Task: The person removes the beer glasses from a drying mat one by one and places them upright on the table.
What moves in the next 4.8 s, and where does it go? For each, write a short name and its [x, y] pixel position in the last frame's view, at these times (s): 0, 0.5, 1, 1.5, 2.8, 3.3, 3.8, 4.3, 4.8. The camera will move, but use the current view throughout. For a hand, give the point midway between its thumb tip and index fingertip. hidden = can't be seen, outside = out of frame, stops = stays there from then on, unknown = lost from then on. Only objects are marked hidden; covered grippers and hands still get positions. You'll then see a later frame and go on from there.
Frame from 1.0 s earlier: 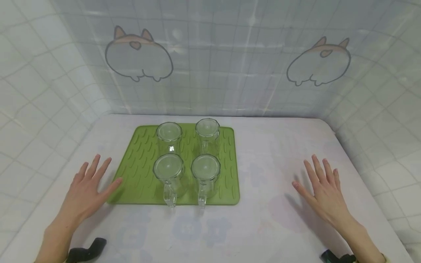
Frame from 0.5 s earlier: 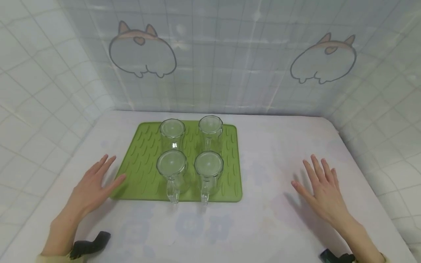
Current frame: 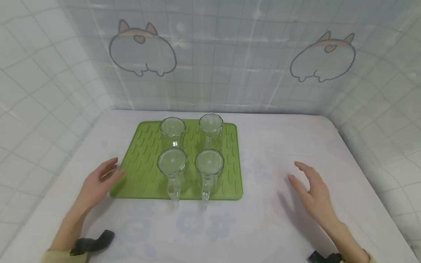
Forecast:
right hand: [289, 171] [280, 174] [266, 182] [248, 189] [204, 197] [198, 196] [197, 197] [200, 196] [203, 196]

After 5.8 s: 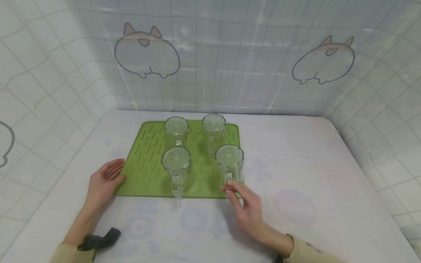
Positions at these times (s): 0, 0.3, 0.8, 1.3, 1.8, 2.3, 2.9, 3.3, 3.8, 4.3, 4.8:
left hand: [115, 167] [115, 167] [119, 160] [135, 153] [151, 151] [176, 155] [209, 166] [216, 165] stops
right hand: [221, 190] [224, 190] [225, 192] [225, 194] [224, 194] [225, 194] [227, 194] [228, 194] [229, 196] stops

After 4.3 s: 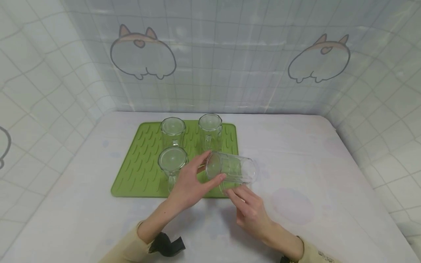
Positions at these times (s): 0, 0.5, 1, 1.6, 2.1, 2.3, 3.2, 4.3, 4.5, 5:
clear glass beer mug: [232, 167] [233, 167] [235, 167] [236, 165] [235, 163] [234, 162] [234, 158] [236, 155] stops
left hand: [212, 164] [211, 164] [213, 165] [212, 164] [212, 163] [211, 163] [211, 162] [215, 167] [215, 168] [220, 172]
right hand: [228, 197] [227, 196] [228, 193] [245, 178] [248, 173] [248, 173] [247, 178] [251, 170] [252, 169] [257, 166]

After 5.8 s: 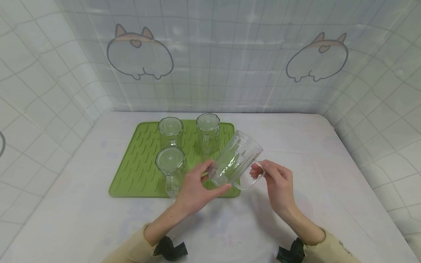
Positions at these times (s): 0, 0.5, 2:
right hand: [254, 167] [257, 173] [248, 173]

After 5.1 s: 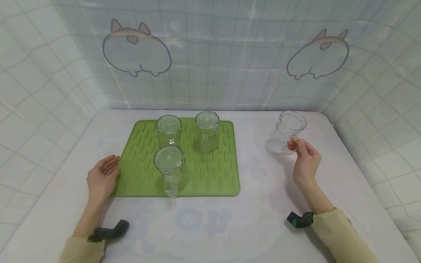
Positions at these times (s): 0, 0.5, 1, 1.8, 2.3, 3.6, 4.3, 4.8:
clear glass beer mug: [286, 132] [295, 132] stops
right hand: [293, 139] [300, 138] [302, 137] [303, 136] [303, 136] [315, 142] [296, 142] [273, 145]

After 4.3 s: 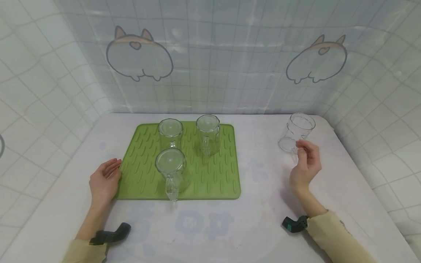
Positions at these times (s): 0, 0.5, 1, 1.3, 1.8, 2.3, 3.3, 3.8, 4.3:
right hand: [296, 145] [273, 147] [257, 152] [247, 152] [234, 152] [227, 150] [208, 149] [203, 147] [199, 147]

